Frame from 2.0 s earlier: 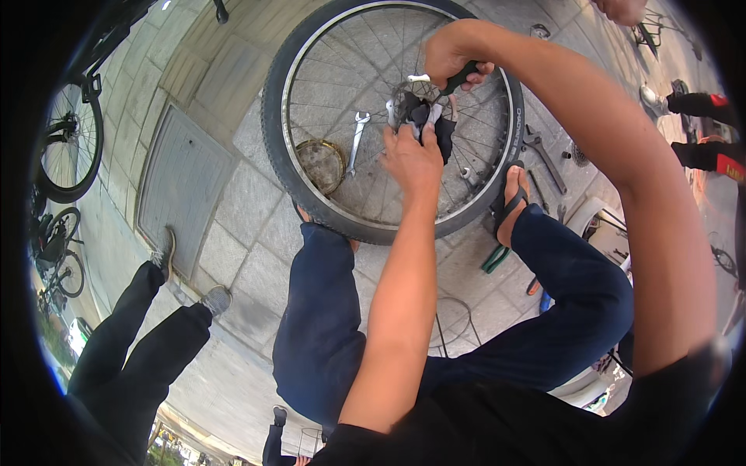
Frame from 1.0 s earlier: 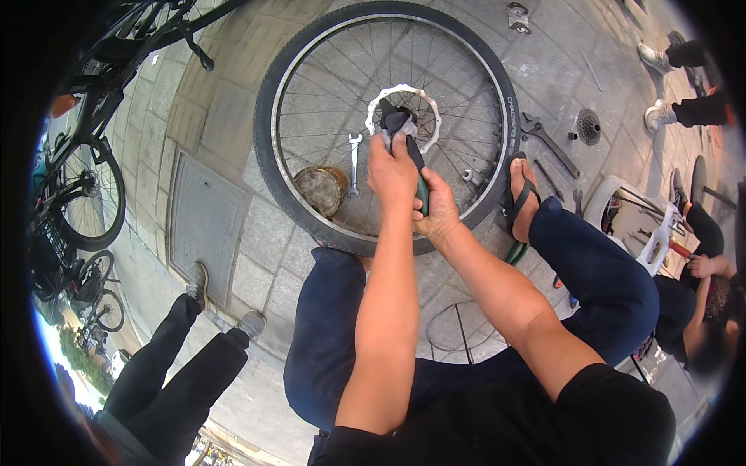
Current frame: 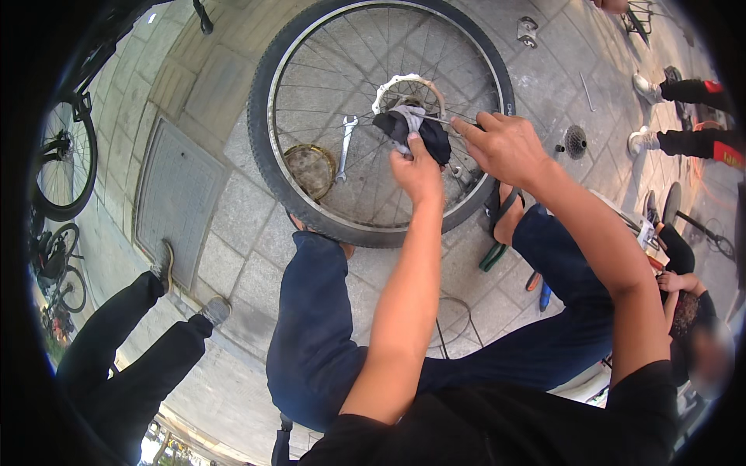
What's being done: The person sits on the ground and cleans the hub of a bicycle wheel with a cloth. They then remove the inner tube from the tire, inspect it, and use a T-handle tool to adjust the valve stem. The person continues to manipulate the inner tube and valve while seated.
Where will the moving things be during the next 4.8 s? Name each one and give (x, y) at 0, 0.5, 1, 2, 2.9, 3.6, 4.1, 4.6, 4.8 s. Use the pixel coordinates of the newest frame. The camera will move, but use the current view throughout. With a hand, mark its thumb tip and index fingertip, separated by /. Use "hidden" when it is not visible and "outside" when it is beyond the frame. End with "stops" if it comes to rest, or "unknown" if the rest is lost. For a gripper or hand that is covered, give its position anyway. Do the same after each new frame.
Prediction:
black and grey cloth: (414, 132) (412, 127) (411, 126) (398, 121) (421, 142) (457, 160) (425, 173) (413, 192) (399, 191)
green-handled screwdriver: (452, 125) (433, 110) (432, 86) (405, 170) hidden (504, 175) (513, 193) (502, 191) (494, 186)
left hand: (416, 133)/(419, 144) (417, 131)/(401, 136) (411, 129)/(395, 138) (402, 134)/(390, 145) (422, 136)/(406, 135) (463, 174)/(450, 170) (421, 172)/(413, 175) (410, 191)/(404, 191) (390, 192)/(387, 192)
right hand: (473, 143)/(457, 122) (457, 135)/(447, 117) (422, 91)/(430, 89) (418, 158)/(403, 159) (399, 112)/(396, 103) (519, 208)/(522, 191) (546, 233)/(545, 221) (538, 251)/(536, 229) (526, 238)/(519, 221)

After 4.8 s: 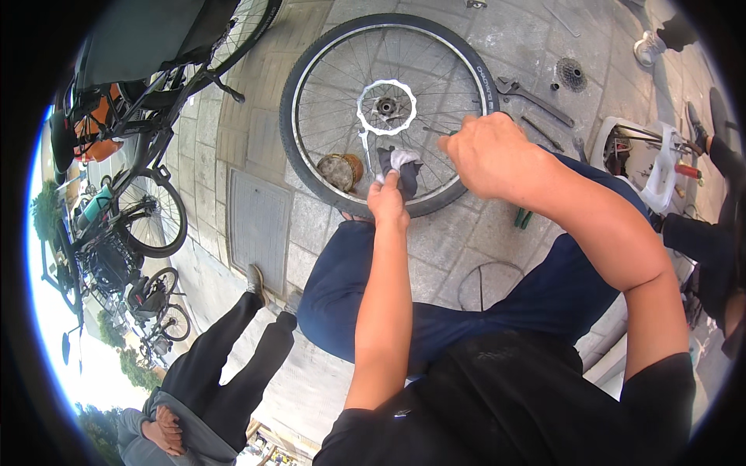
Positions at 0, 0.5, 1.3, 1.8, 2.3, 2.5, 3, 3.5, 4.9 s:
black and grey cloth: (400, 168) (351, 173) (354, 168) (403, 140) (368, 91) (365, 91) (420, 147) (392, 126) (412, 96)
green-handled screwdriver: (443, 133) (426, 181) (403, 246) stops
left hand: (392, 170)/(392, 171) (340, 174)/(334, 170) (342, 172)/(331, 167) (426, 215)/(417, 190) (420, 239)/(424, 210) (416, 248)/(420, 216) (418, 259)/(423, 228) (427, 250)/(431, 220) (420, 248)/(421, 225)
right hand: (469, 162)/(461, 150) (486, 243)/(480, 239) (394, 210)/(389, 188) (407, 141)/(409, 136) (370, 93)/(377, 75) (366, 98)/(374, 84) (412, 140)/(419, 127) (405, 133)/(405, 123) (433, 100)/(428, 96)

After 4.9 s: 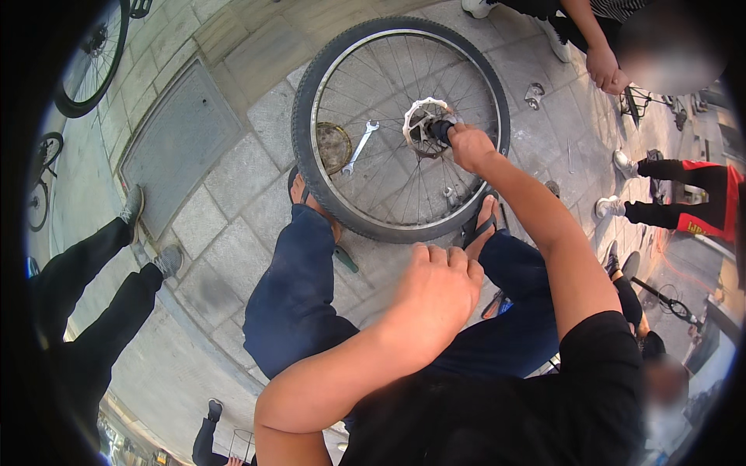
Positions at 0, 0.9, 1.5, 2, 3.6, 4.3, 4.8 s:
black and grey cloth: (442, 130) (429, 119) (442, 114) (420, 137) (479, 141) (436, 144) (442, 151)
left hand: (445, 291)/(456, 269) (433, 300)/(449, 270) (428, 300)/(449, 271) (431, 295)/(446, 270) (432, 289)/(447, 266) (425, 295)/(441, 268) (432, 300)/(448, 267)
right hand: (458, 148)/(454, 141) (429, 107)/(438, 106) (452, 95)/(458, 106) (428, 124)/(437, 128) (474, 133)/(478, 128) (446, 127)/(453, 132) (447, 140)/(455, 143)

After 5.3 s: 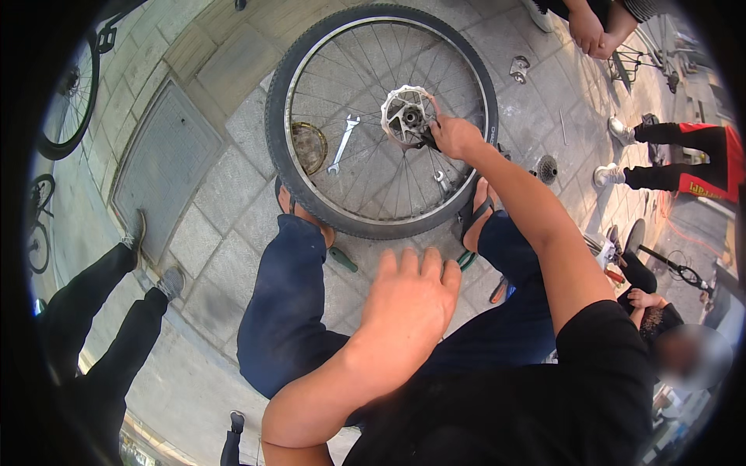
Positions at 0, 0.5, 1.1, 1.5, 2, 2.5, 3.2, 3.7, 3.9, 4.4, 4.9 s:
black and grey cloth: (430, 136) (410, 151) (398, 143) (388, 125) (385, 120) (403, 109) (400, 113) (400, 115) (411, 122) (419, 129) (409, 119)
right hand: (433, 116)/(442, 119) (418, 135)/(427, 140) (406, 132)/(417, 138) (395, 113)/(405, 117) (395, 103)/(403, 105) (407, 93)/(416, 100) (398, 104)/(408, 101) (405, 98)/(417, 98) (416, 110)/(426, 111) (421, 119)/(429, 126) (421, 107)/(425, 115)

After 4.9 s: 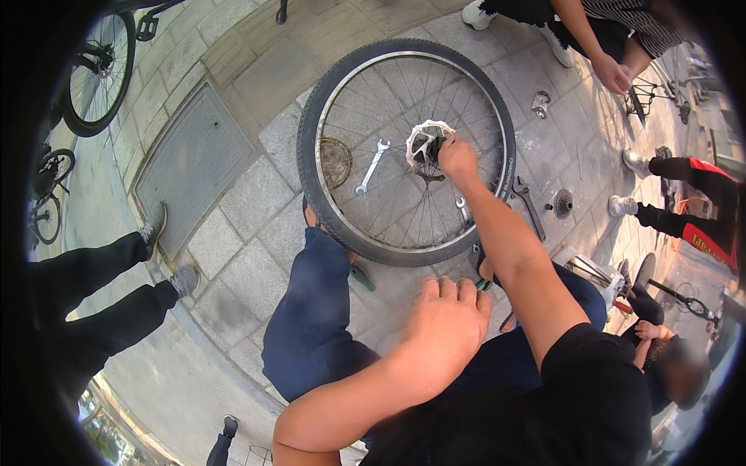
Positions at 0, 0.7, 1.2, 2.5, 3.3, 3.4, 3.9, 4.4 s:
bicycle wheel with disc rotor: (409, 151) (409, 151) (409, 151) (409, 151) (409, 151) (409, 151) (411, 148) (390, 148)
black and grey cloth: (436, 148) (411, 138) (417, 126) (449, 136) (407, 150) (402, 200) (567, 200) (586, 209)
left hand: (453, 324)/(470, 292) (450, 327)/(469, 296) (447, 326)/(463, 299) (455, 330)/(469, 299) (454, 321)/(470, 296) (453, 320)/(464, 297) (409, 272)/(394, 256) (371, 242)/(350, 248)
right hand: (448, 136)/(452, 145) (423, 129)/(427, 140) (429, 109)/(438, 119) (455, 126)/(462, 133) (416, 143)/(424, 150) (408, 188)/(416, 193) (593, 185)/(575, 183) (597, 201)/(600, 195)

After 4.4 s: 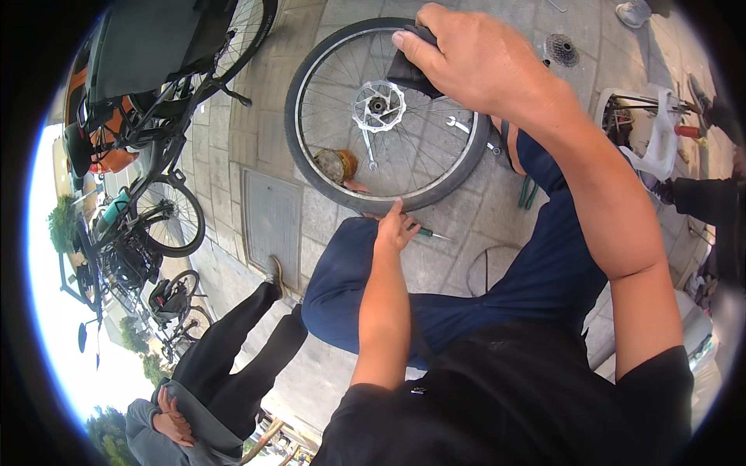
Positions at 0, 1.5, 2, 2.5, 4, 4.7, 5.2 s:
bicycle wheel with disc rotor: (386, 116) (322, 129) (234, 196) (203, 205) (248, 170) (258, 169) (270, 171)
black and grey cloth: (411, 68) (446, 47) (480, 53) (506, 27) outside outside outside
left hand: (399, 199)/(399, 211) (302, 232)/(274, 220) (263, 454)/(249, 415) (268, 451)/(233, 422) (247, 407)/(234, 378) (244, 403)/(242, 374) (243, 395)/(243, 370)
right hand: (398, 56)/(431, 36) (456, 24)/(472, 30) (461, 24)/(469, 33) outside outside/(446, 6) outside/(447, 10) outside/(452, 15)

